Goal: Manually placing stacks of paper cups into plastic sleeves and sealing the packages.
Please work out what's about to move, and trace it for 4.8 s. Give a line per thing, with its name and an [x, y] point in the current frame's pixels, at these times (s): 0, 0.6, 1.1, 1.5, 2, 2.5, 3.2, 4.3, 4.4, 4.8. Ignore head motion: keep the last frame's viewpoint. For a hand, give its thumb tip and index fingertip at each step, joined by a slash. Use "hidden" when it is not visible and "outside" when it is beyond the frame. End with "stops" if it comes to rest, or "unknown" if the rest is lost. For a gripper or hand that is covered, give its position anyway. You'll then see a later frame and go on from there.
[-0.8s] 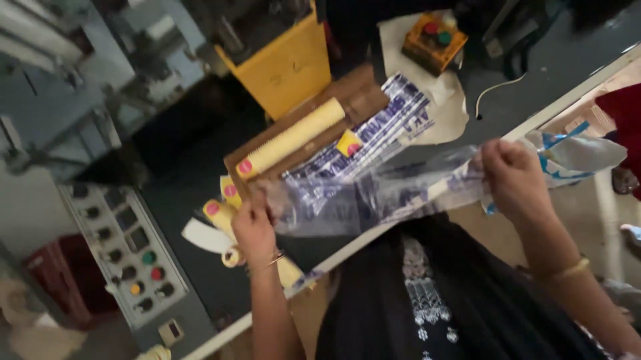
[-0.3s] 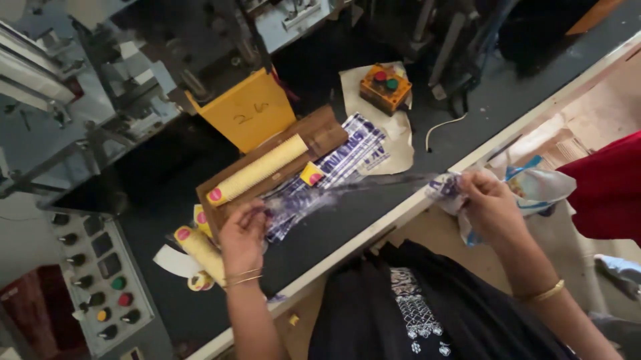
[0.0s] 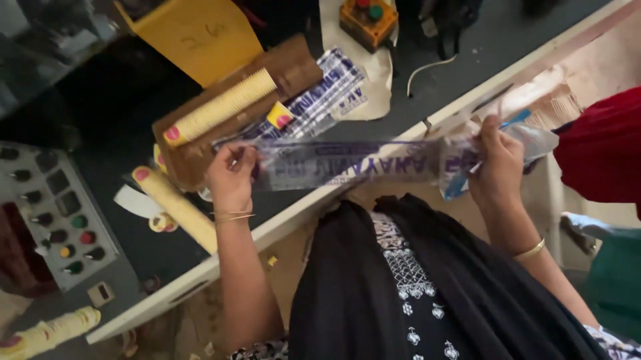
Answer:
clear plastic sleeve with purple print: [361, 164] [365, 175] [366, 167] [355, 148] [351, 172] [361, 181] [372, 183] [363, 180] [359, 182] [361, 173]
left hand: [253, 152]/[251, 153] [262, 150]/[258, 149] [258, 166]/[257, 160] [250, 161]/[235, 140] [257, 156]/[248, 131] [360, 159]/[353, 145] [368, 169]/[366, 161] [345, 164]/[341, 139] [344, 159]/[343, 143] [368, 188]/[362, 183]
right hand: [496, 124]/[478, 141] [455, 148]/[457, 147] [464, 131]/[458, 138] [474, 103]/[475, 125] [438, 130]/[437, 125] [365, 166]/[364, 151] [378, 162]/[377, 155] [370, 169]/[372, 153] [368, 177]/[362, 151] [371, 164]/[373, 156]

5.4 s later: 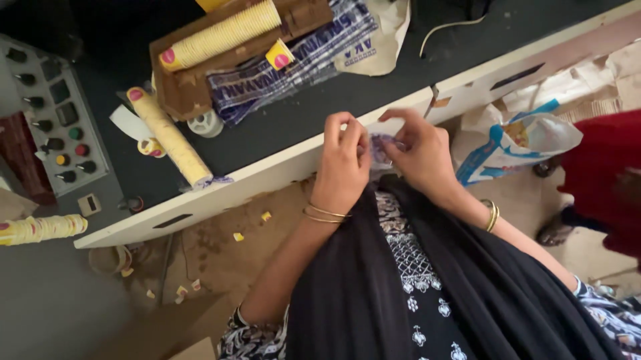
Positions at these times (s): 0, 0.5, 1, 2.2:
clear plastic sleeve with purple print: [381, 150] [379, 165] [382, 166] [370, 158]
left hand: [372, 149]/[368, 130] [369, 149]/[369, 131] [370, 145]/[367, 135] [355, 137]/[356, 129]
right hand: [388, 144]/[390, 125] [381, 141]/[387, 136] [382, 141]/[384, 134] [376, 137]/[376, 124]

